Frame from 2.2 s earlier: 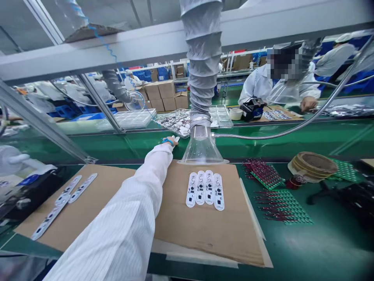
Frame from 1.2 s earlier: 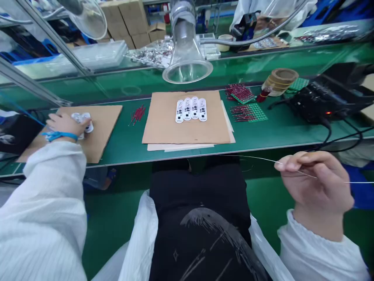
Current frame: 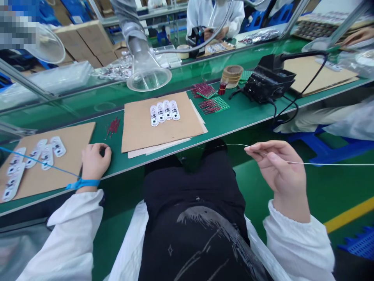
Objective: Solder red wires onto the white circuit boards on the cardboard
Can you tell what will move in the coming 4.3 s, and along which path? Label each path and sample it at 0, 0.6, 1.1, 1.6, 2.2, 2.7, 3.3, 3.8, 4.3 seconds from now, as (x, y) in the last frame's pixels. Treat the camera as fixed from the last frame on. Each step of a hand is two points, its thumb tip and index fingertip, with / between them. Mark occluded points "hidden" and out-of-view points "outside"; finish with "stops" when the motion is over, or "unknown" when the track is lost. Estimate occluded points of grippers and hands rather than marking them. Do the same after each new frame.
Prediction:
thin silver solder wire: (250, 147) (229, 137) hidden hidden (183, 178) (212, 139) (202, 145) (158, 112) (127, 138)
white oval circuit board: (175, 110) (175, 110) (175, 110) (175, 110) (175, 110) (175, 110) (175, 110) (177, 109) (183, 120)
left hand: (109, 149)/(108, 151) (109, 149)/(111, 150) (110, 149)/(111, 149) (101, 147)/(105, 147) (177, 169)/(173, 154) unknown
right hand: (266, 154)/(264, 147) (239, 139)/(240, 132) unknown

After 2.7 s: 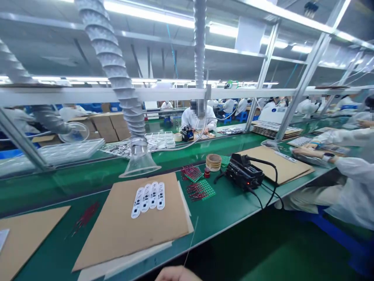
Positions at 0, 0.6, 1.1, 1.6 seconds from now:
thin silver solder wire: (191, 246) (179, 255) (138, 199) (87, 239)
white oval circuit board: (161, 196) (161, 196) (161, 193) (167, 202)
right hand: outside (189, 233)/(190, 257) (149, 188)/(153, 198) (164, 182)/(166, 186)

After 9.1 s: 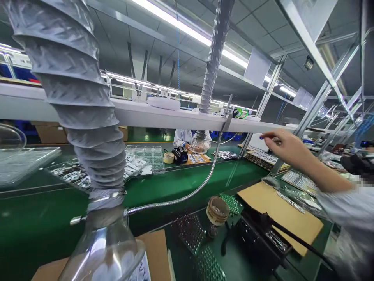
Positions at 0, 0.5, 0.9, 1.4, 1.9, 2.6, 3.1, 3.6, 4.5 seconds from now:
black soldering iron: (261, 219) (261, 219) (240, 264) outside outside outside outside outside outside

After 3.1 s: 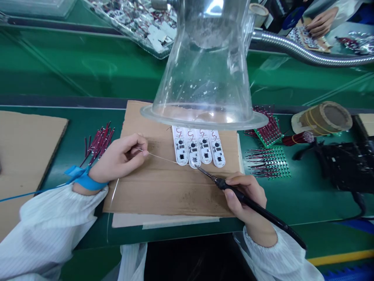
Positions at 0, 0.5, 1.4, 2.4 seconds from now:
black soldering iron: (245, 199) (251, 199) (241, 192) (235, 193)
right hand: (224, 187)/(227, 185) (229, 187)/(232, 184) (218, 181)/(219, 179) (210, 182)/(213, 179)

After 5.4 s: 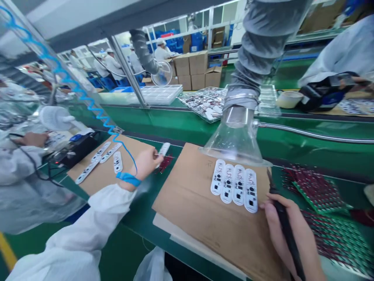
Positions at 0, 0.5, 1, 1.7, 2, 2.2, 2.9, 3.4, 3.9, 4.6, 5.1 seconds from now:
black soldering iron: (283, 219) (283, 218) (284, 218) (284, 223) (284, 228) (285, 230) (245, 206) (256, 206) (250, 204) (249, 202) (244, 201)
white oval circuit board: (164, 151) (208, 177) stops
white oval circuit board: (117, 162) (117, 162) (132, 154) (194, 170) (201, 176) stops
left hand: (162, 157)/(158, 159) (138, 150)/(141, 160) (131, 158)/(125, 164) (193, 173)/(186, 174) (190, 171)/(191, 172) (195, 176)/(194, 181) (187, 163)/(186, 165) stops

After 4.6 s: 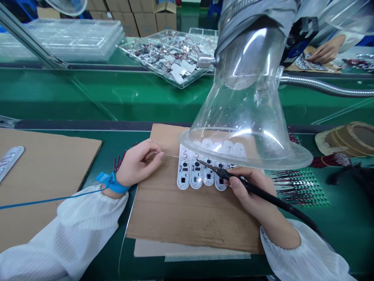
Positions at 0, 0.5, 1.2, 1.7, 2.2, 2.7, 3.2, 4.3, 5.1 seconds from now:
black soldering iron: (248, 185) (243, 186) (238, 186) (233, 187) (229, 187) (227, 187) (260, 223) (252, 232) (250, 230)
thin silver solder wire: (165, 155) (167, 156) (161, 152) (162, 153) (160, 153) (162, 154) (175, 174) stops
left hand: (160, 153)/(160, 156) (162, 154)/(162, 158) (157, 149)/(156, 154) (159, 150)/(158, 154) (156, 149)/(155, 154) (158, 150)/(157, 155) (170, 171)/(171, 174) (177, 175)/(178, 177) (176, 175)/(178, 177)
right hand: (227, 177)/(227, 173) (223, 176)/(223, 174) (217, 176)/(218, 174) (214, 176)/(214, 174) (211, 175)/(211, 175) (208, 175)/(208, 176) (239, 207)/(239, 201) (230, 212)/(231, 211) (228, 216)/(228, 209)

